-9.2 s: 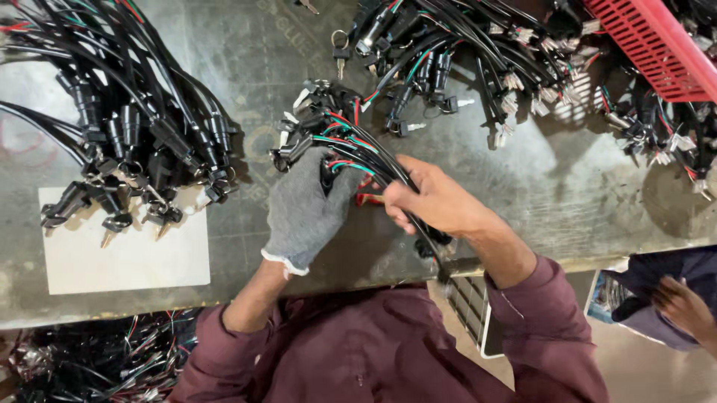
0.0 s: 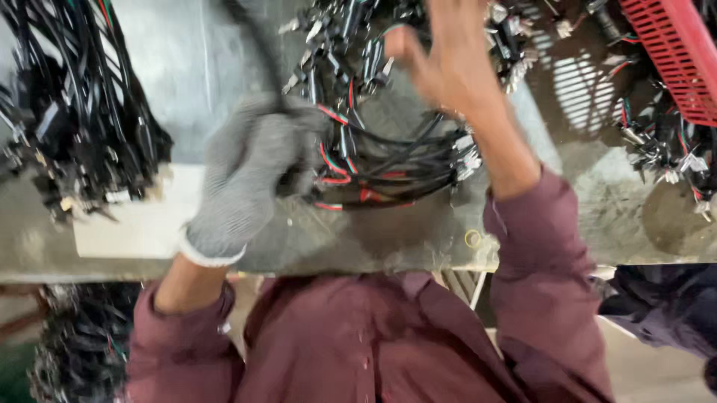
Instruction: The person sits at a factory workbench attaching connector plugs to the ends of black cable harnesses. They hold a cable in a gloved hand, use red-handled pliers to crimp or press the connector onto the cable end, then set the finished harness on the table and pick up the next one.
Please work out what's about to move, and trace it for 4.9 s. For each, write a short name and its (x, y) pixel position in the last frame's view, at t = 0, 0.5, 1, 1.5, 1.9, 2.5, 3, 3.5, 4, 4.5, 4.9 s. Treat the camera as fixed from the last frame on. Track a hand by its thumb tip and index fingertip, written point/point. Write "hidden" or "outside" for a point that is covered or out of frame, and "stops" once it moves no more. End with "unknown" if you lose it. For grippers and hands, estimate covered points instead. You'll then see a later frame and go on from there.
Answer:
black cable harness with key switch: (272, 84) (438, 139) (435, 228) (363, 200) (477, 284) (381, 163) (256, 184) (257, 220) (266, 189) (394, 154) (308, 141)
left hand: (296, 129)/(312, 125) (397, 218)/(393, 192) (377, 275)/(364, 225) (381, 261)/(391, 246) (445, 298)/(441, 263) (368, 215)/(394, 217) (361, 198)/(357, 182) (377, 229)/(358, 205) (374, 233)/(373, 195) (386, 237)/(383, 188) (376, 247)/(378, 219)
right hand: (369, 90)/(385, 26) (509, 112)/(448, 114) (398, 243)/(388, 258) (416, 292)/(412, 250) (639, 292)/(556, 323) (493, 174)/(440, 130) (383, 211)/(385, 175) (386, 219)/(383, 188) (390, 231)/(386, 201) (392, 222)/(377, 210) (377, 227)/(357, 213)

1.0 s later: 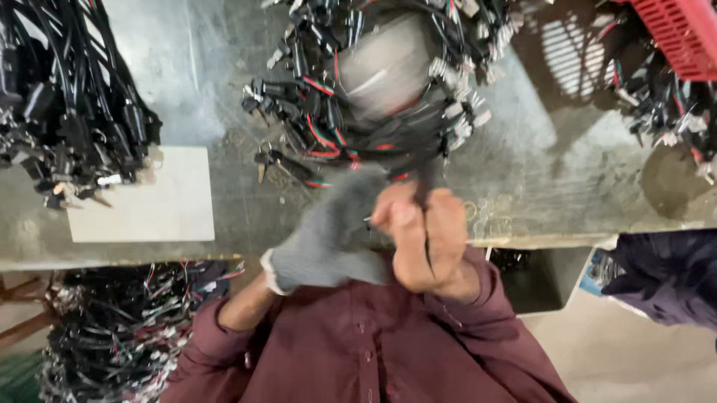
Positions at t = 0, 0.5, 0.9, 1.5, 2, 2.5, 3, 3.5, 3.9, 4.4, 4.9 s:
black cable harness with key switch: (423, 185) (351, 165) (467, 236) (366, 123) (243, 153) (244, 186) (253, 158) (382, 121) (294, 110) (313, 180) (228, 115)
left hand: (367, 238)/(353, 188) (372, 226)/(382, 212) (437, 258)/(432, 223) (355, 175)/(383, 179) (349, 163)/(344, 148) (366, 191)/(345, 169) (364, 200)/(362, 162) (377, 204)/(370, 151) (367, 214)/(368, 186) (351, 224)/(353, 215) (283, 187)/(288, 173)
right hand: (385, 198)/(377, 218) (403, 242)/(400, 206) (629, 219)/(547, 262) (478, 120)/(424, 87) (375, 183)/(373, 141) (376, 184)/(372, 155) (380, 198)/(376, 170) (384, 191)/(369, 182) (368, 196)/(349, 185) (348, 241)/(326, 219) (377, 200)/(380, 169)

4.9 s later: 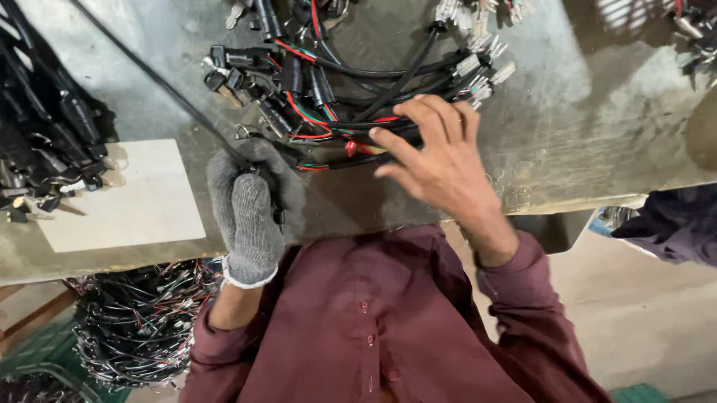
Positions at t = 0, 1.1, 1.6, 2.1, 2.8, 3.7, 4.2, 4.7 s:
red-handled pliers: (361, 141) (353, 123) (340, 106) (392, 176) (367, 177) (372, 187) (369, 191) (473, 138)
bunch of black cable harnesses: (358, 98) (358, 98) (343, 36) (339, 46) stops
black cable harness with key switch: (179, 98) (306, 96) (338, 83) (357, 105) (372, 111) (388, 107) (394, 123) (116, 93)
left hand: (264, 182)/(269, 159) (307, 197)/(313, 169) (316, 203)/(326, 178) (315, 214)/(315, 191) (345, 234)/(318, 171) (348, 215)/(320, 153) (346, 224)/(334, 163) (259, 188)/(217, 139)
right hand: (377, 175)/(378, 141) (362, 141)/(368, 111) (343, 128)/(345, 88) (359, 180)/(355, 163) (358, 179)/(353, 158) (351, 197)/(368, 176) (359, 201)/(369, 180) (424, 147)/(480, 122)

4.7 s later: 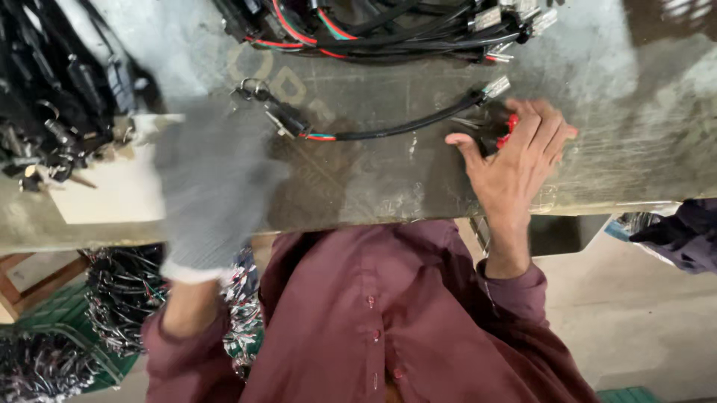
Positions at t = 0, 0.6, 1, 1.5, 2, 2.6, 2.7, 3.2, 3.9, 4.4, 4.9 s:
red-handled pliers: (506, 131) (521, 136) (521, 136) (521, 136) (521, 136) (521, 136) (521, 136) (521, 136) (521, 136) (514, 132) (404, 170)
black cable harness with key switch: (129, 62) outside stops
black cable harness with key switch: (367, 134) (340, 233) (369, 214) (542, 291) (347, 96) (220, 148) (236, 135) (306, 72) (346, 49) (350, 47) (486, 109)
left hand: (274, 171)/(234, 117) (344, 176)/(350, 153) (317, 197)/(331, 195) (474, 289)/(484, 269) (350, 152)/(366, 128) (372, 180)/(350, 136) (375, 184)/(362, 147) (386, 184)/(380, 137) (372, 168)/(380, 149) (347, 149)/(354, 130) (357, 210)/(354, 176)
right hand: (449, 137)/(512, 113) (328, 281)/(327, 279) (347, 221)/(354, 205) outside/(636, 309) (399, 139)/(364, 97) (399, 174)/(384, 138) (404, 174)/(385, 137) (383, 171)/(371, 168) (385, 161)/(379, 134) (481, 145)/(530, 111) (382, 160)/(391, 145)

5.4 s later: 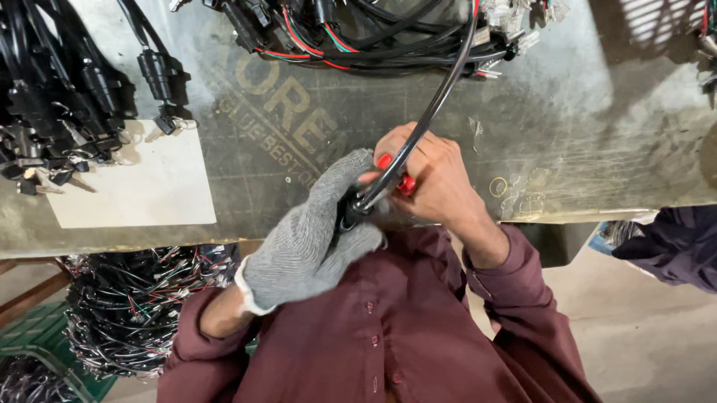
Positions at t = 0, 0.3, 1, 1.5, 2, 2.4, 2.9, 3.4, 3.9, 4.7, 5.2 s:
red-handled pliers: (393, 175) (387, 184) (389, 197) (389, 195) (384, 141) (391, 136) stops
black cable harness with key switch: (431, 110) (422, 101) (436, 103) (456, 147) (116, 99) outside stops
black cable harness with key switch: hidden hidden hidden hidden hidden (360, 54) (451, 101) (329, 206) (468, 240) (274, 147) (211, 200)
left hand: (368, 233)/(354, 155) (370, 217)/(350, 153) (364, 220)/(351, 156) (374, 249)/(381, 178) (202, 176)/(146, 135) (290, 144)/(234, 79) (362, 197)/(374, 168) (249, 189)/(281, 200) (439, 301)/(434, 256) (342, 179)/(342, 154) (350, 192)/(328, 170)
right hand: (362, 180)/(385, 163) (374, 192)/(378, 167) (365, 198)/(385, 176) (356, 204)/(368, 184) (358, 154)/(381, 106) (387, 86)/(367, 73) (448, 150)/(413, 156) (328, 212)/(344, 199) (700, 207)/(522, 241) (353, 184)/(347, 142) (374, 183)/(350, 149)

